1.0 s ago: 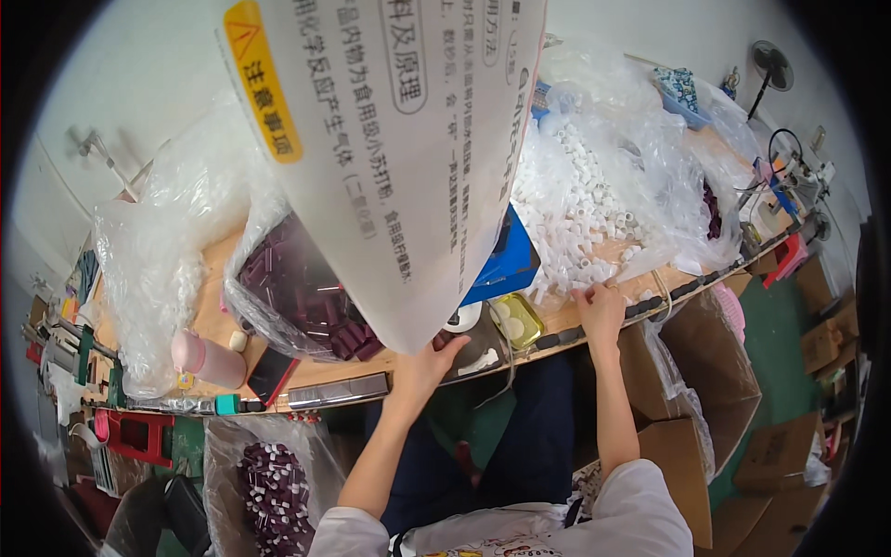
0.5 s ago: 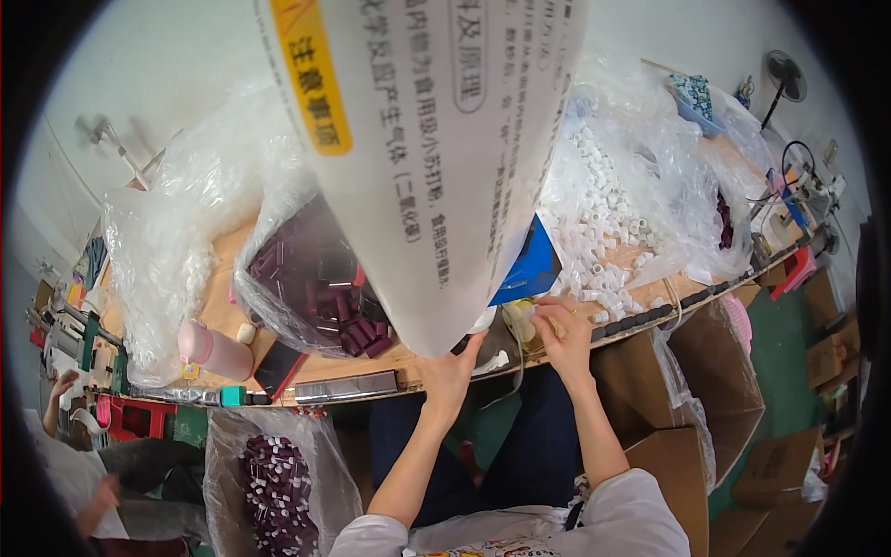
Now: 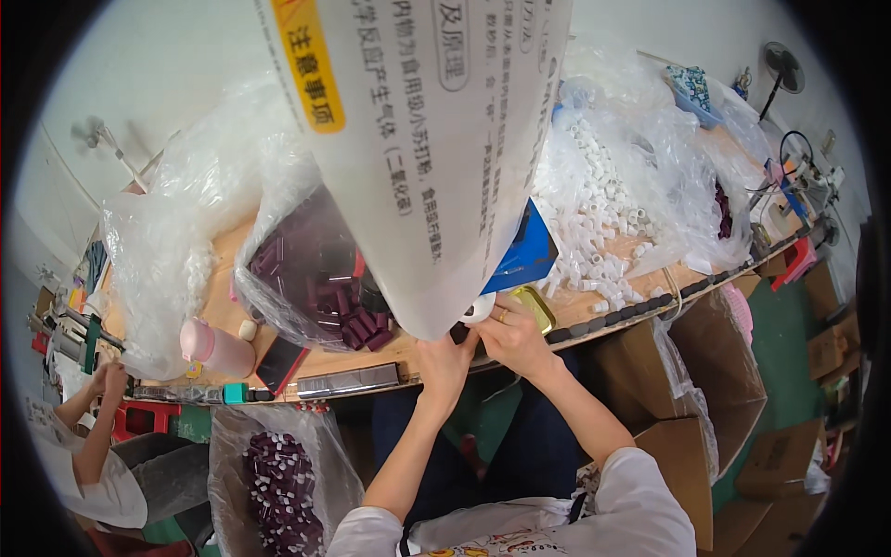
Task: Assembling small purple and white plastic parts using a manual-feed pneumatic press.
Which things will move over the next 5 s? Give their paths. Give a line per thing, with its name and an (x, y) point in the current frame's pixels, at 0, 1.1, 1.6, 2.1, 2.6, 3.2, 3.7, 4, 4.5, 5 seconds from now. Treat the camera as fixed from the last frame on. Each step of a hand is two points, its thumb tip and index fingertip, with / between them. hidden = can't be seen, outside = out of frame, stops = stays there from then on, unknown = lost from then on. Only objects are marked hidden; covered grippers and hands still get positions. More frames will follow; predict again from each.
purple plastic tube: hidden hidden hidden hidden hidden (425, 359) (453, 330) stops
small white plastic insert: hidden hidden hidden hidden hidden (535, 298) (539, 303) (491, 311) (476, 319) (461, 327)
left hand: (475, 325)/(460, 316) (478, 330)/(469, 318) (479, 327)/(469, 316) (445, 350)/(433, 334) (332, 388)/(325, 376) (426, 365)/(423, 342) (474, 334)/(462, 316) (479, 329)/(461, 320) (479, 330)/(464, 314) (475, 333)/(464, 310)
right hand: (479, 321)/(469, 315) (597, 279)/(595, 273) (551, 291)/(553, 283) (497, 312)/(499, 298) (470, 328)/(474, 319) (540, 308)/(546, 302) (539, 309)/(542, 297) (496, 316)/(495, 301) (531, 302)/(526, 293) (548, 285)/(544, 277)

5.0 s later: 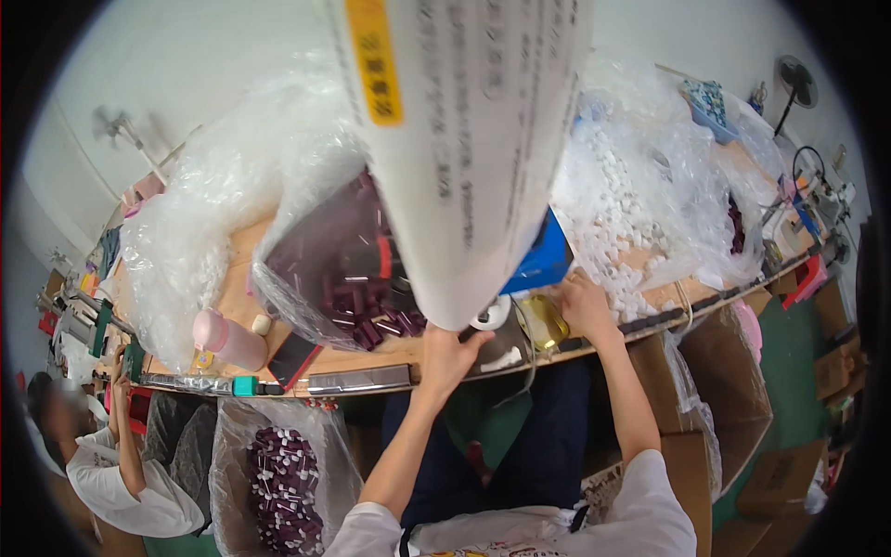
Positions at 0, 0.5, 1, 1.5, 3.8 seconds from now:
purple plastic tube: (466, 334) (448, 350) hidden hidden hidden
left hand: (489, 339)/(480, 315) (450, 360)/(439, 343) (308, 357)/(287, 335) (325, 341)/(302, 321) (273, 377)/(270, 355)
right hand: (562, 295)/(559, 287) (556, 297)/(557, 294) (487, 330)/(489, 315) (485, 331)/(486, 318) (476, 332)/(485, 328)

